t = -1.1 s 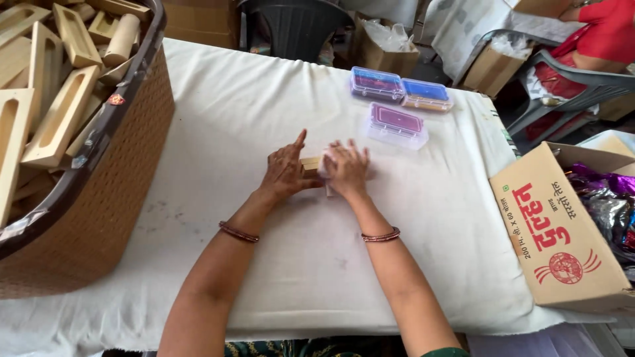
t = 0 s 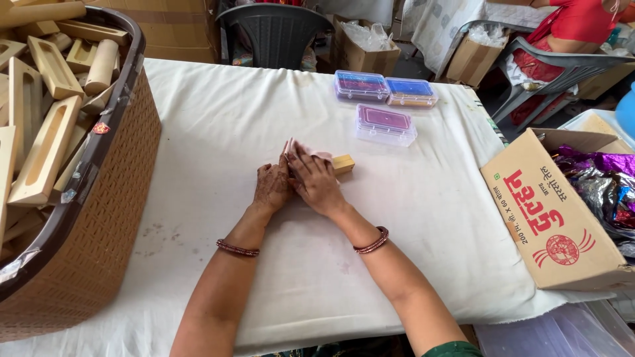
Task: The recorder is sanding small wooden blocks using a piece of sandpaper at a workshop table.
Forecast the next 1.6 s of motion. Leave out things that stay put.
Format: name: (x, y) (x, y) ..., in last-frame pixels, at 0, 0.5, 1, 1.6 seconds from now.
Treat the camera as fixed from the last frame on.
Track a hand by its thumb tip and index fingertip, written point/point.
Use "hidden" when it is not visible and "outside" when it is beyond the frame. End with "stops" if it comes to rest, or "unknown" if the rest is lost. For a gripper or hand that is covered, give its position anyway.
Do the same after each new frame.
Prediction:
small wooden block: (329, 167) (311, 169) stops
pale pink cloth: (306, 157) (330, 150) (344, 152) (331, 165)
right hand: (300, 169)/(292, 153) (314, 173)/(323, 144) (349, 158)/(341, 155) (327, 157)/(332, 148)

